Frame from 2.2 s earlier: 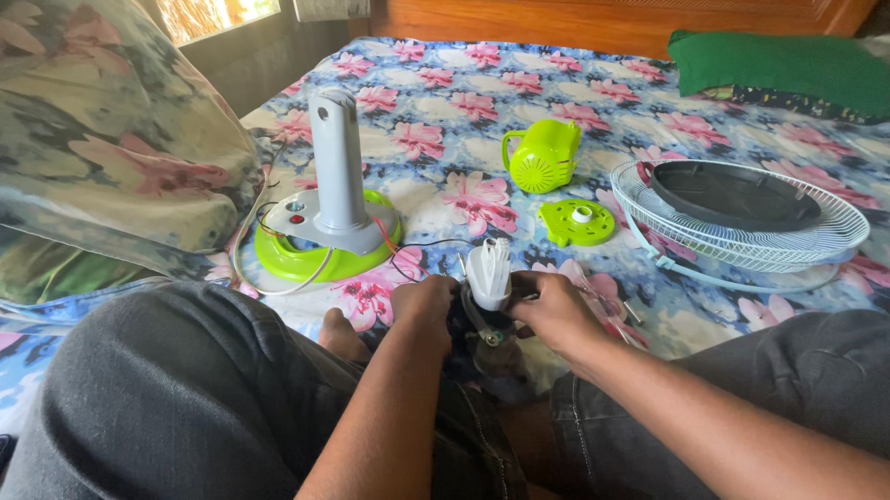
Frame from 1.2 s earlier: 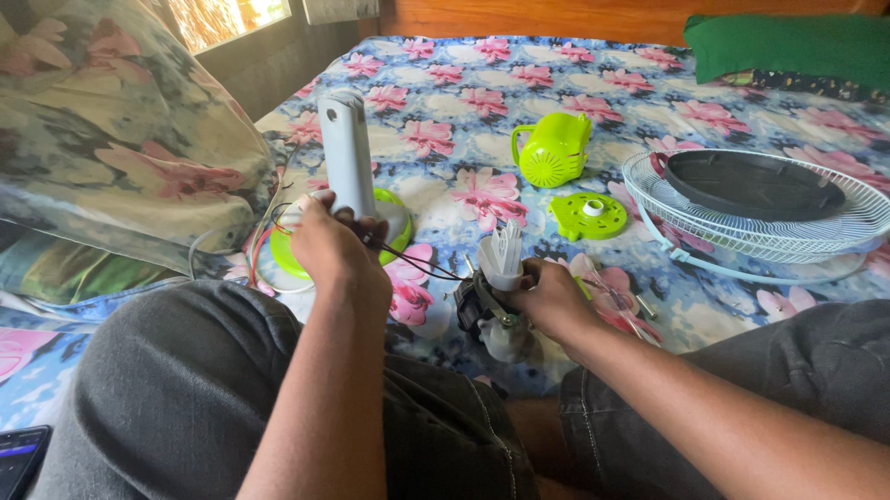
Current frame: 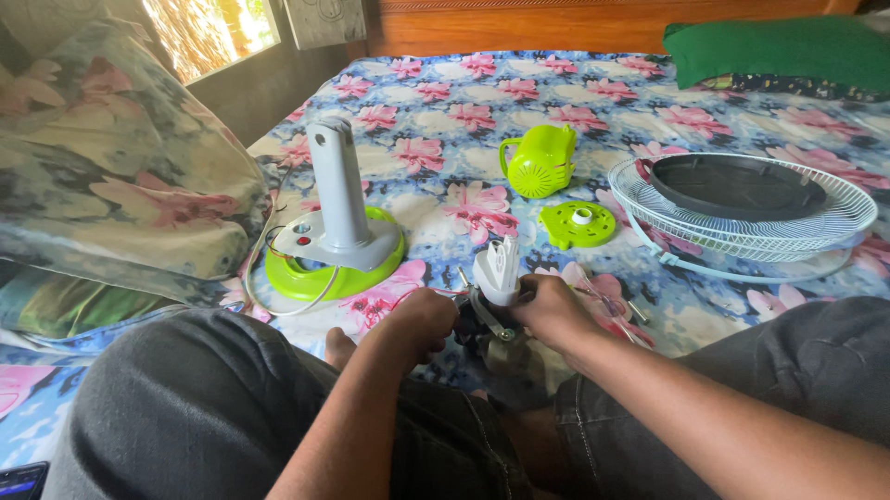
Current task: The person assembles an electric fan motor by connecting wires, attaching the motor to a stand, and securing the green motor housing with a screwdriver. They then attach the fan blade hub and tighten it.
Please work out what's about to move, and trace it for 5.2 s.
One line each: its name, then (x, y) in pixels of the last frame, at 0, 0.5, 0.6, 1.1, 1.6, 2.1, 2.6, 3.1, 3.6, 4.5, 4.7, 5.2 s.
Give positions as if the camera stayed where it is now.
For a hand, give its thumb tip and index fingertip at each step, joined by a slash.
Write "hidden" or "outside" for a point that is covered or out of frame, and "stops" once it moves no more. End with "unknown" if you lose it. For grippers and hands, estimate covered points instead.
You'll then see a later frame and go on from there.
fan motor with white neck and wires: (494, 322) (480, 331) (480, 330) (477, 328) (479, 324) (479, 326) (482, 322) (483, 326) (481, 309) (480, 306) (479, 304) (473, 288)
left hand: (448, 324)/(443, 337) (441, 328)/(448, 346) (437, 325)/(440, 346) (458, 313)/(466, 338) (448, 335)/(439, 344) (464, 338)/(435, 336) (474, 339)/(472, 339) (477, 337)/(467, 330) (448, 300)/(433, 271) (474, 325)/(444, 307) (466, 319)/(438, 297) (486, 241)/(466, 237)
right hand: (506, 308)/(506, 300) (495, 315)/(498, 312) (504, 323)/(508, 325) (479, 306)/(476, 314) (499, 313)/(493, 311) (494, 323)/(488, 319) (499, 319)/(491, 317) (499, 311)/(494, 316) (649, 215)/(649, 215) (782, 187)/(760, 181) (726, 147)/(726, 154) (548, 236)/(534, 234)

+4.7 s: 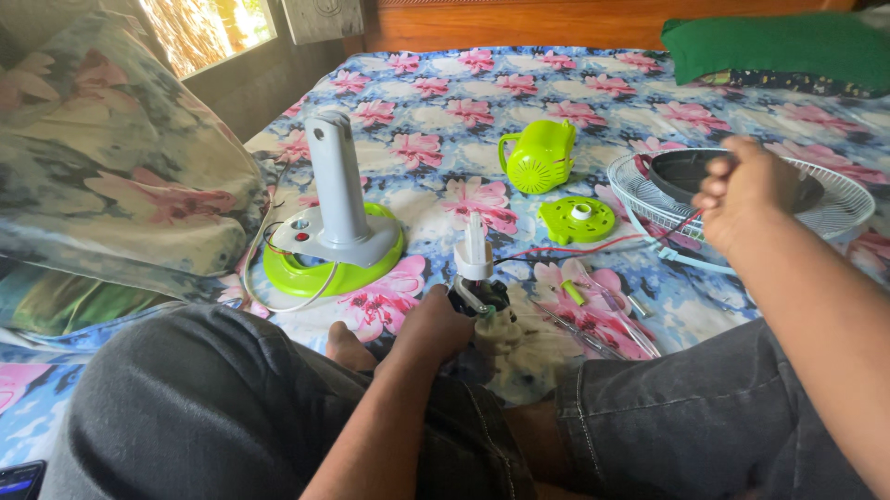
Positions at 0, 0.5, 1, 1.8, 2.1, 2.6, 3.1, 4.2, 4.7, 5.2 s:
fan motor with white neck and wires: (480, 300) (474, 284) (486, 269) (505, 274) (534, 276) (554, 256) (557, 247) (543, 235) stops
left hand: (467, 315)/(439, 293) (487, 237)/(466, 233) (425, 213)/(472, 222) (448, 226)/(509, 233) (470, 198)/(501, 217) (522, 190)/(488, 175) (596, 192)/(528, 128) (489, 153)/(479, 154) (503, 156)/(464, 145) (528, 159)/(474, 139)
right hand: (728, 141)/(728, 149) (550, 232)/(535, 230) (531, 206)/(533, 206) (555, 213)/(549, 202) (550, 229)/(551, 229) (550, 218)/(545, 220) (557, 193)/(534, 194) (565, 175)/(550, 170) (560, 192)/(556, 197) (552, 194)/(554, 206)

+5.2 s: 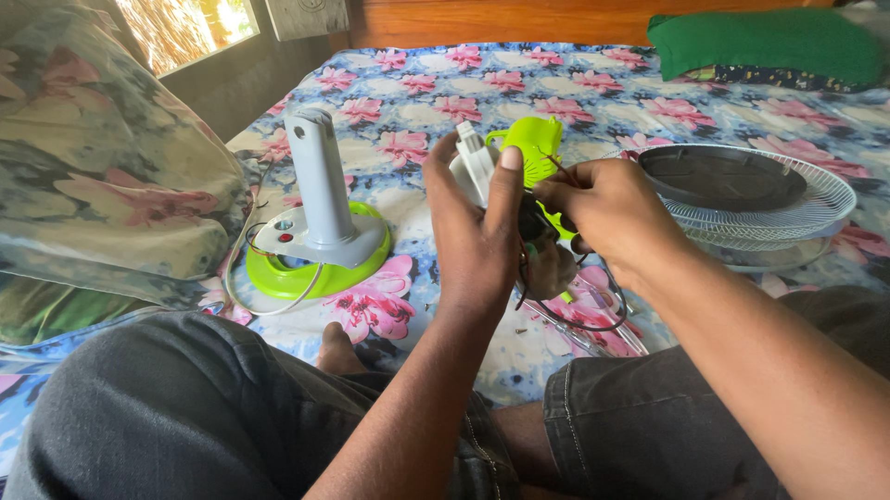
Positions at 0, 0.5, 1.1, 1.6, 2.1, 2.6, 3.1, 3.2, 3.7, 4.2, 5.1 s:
fan motor with white neck and wires: (533, 233) (526, 260) (515, 281) (501, 308) (477, 307) (483, 308) (489, 320) (489, 320) (490, 321) (496, 326) (494, 327)
left hand: (510, 156)/(456, 135) (522, 192)/(464, 152) (498, 206)/(479, 192) (465, 227)/(464, 241) (414, 231)/(429, 239) (415, 238)/(441, 243) (424, 244)/(451, 241) (420, 246)/(450, 242) (420, 251)/(449, 250) (430, 253)/(454, 254) (474, 245)/(479, 251)
right hand: (538, 191)/(540, 203) (520, 210)/(512, 210) (515, 249)/(517, 224) (487, 284)/(495, 274) (510, 270)/(489, 264) (502, 290)/(500, 292) (480, 285)/(471, 284) (476, 292)/(468, 287) (492, 295)/(488, 288) (479, 298)/(472, 291) (489, 297)/(480, 285)

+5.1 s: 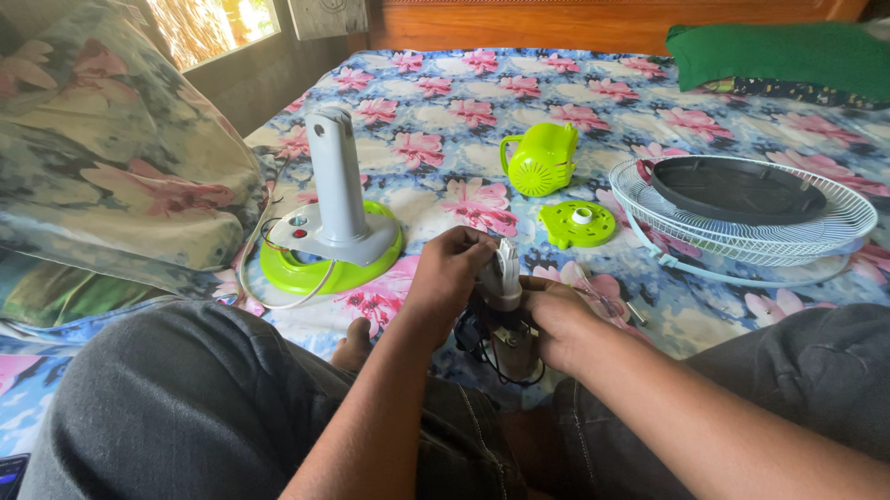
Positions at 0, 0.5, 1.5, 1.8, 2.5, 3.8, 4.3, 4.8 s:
fan motor with white neck and wires: (506, 325) (496, 320) (492, 321) (496, 320) (506, 326) (476, 308) (479, 314) (468, 317)
left hand: (490, 243)/(494, 249) (476, 232)/(472, 238) (473, 209)/(468, 214) (477, 217)/(472, 221) (482, 247)/(495, 236) (448, 232)/(461, 220) (455, 239)/(469, 225) (438, 245)/(452, 231)
right hand: (501, 295)/(493, 284) (507, 245)/(500, 243) (514, 318)/(516, 316) (532, 329)/(527, 316) (547, 355)/(536, 340) (514, 352)/(508, 350) (508, 365)/(506, 362) (498, 380)/(494, 384)

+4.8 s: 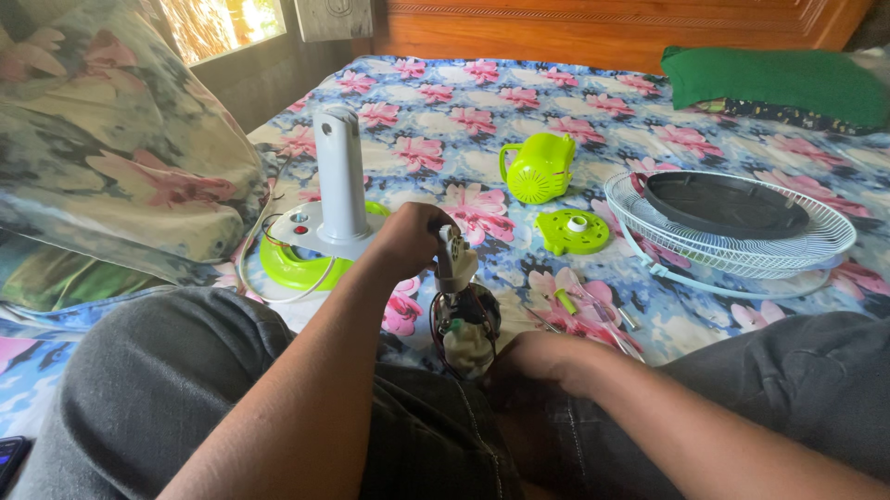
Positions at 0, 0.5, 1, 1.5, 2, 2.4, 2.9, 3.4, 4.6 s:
fan motor with white neck and wires: (464, 317) (463, 308) (464, 314) (473, 310) (473, 310) (467, 307) (475, 303) (504, 250) (588, 222)
left hand: (437, 245)/(451, 231) (444, 199)/(443, 201) (449, 57)/(452, 70) (418, 114)/(424, 110) (506, 275)/(482, 248) (490, 255)/(471, 234) (455, 228)/(449, 231) (419, 203)/(423, 212) (272, 214)/(273, 200)
right hand: (492, 379)/(488, 384) (501, 318)/(492, 328) (491, 258)/(495, 247) (513, 152)/(504, 168) (537, 142)/(528, 148) (539, 214)/(538, 217) (520, 299)/(512, 311) (545, 221)/(505, 242) (615, 187)/(589, 205)

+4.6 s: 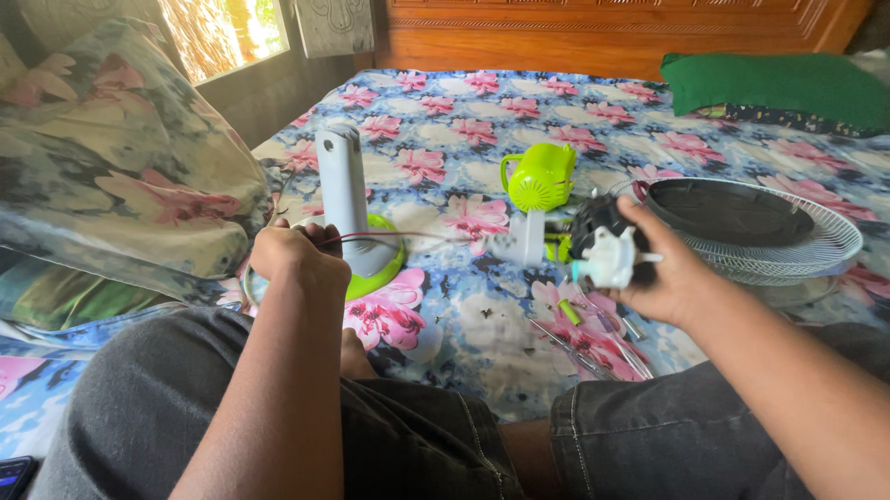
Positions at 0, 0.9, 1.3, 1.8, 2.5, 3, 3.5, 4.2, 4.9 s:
fan motor with white neck and wires: (595, 246) (563, 305) (568, 301) (586, 314) (586, 314) (586, 314) (586, 314) (586, 314) (590, 322)
grey fan stand column: (343, 197) (345, 202) (362, 215) (364, 211) (299, 198) (289, 206) (326, 207) (319, 202) (371, 185)
left hand: (281, 233)/(282, 219) (330, 146)/(289, 147) (362, 145)/(294, 140) (364, 137)/(350, 156) (330, 172)/(354, 177) (337, 189)/(354, 194) (350, 193)/(364, 198) (354, 193)/(364, 199) (416, 250)/(364, 206)
right hand: (622, 202)/(596, 220) (579, 263)/(574, 290) (588, 281)/(590, 297) (598, 273)/(622, 244) (402, 329)/(395, 311) (417, 317)/(417, 316) (463, 248)/(465, 257) (457, 255)/(444, 261) (588, 281)/(608, 309)

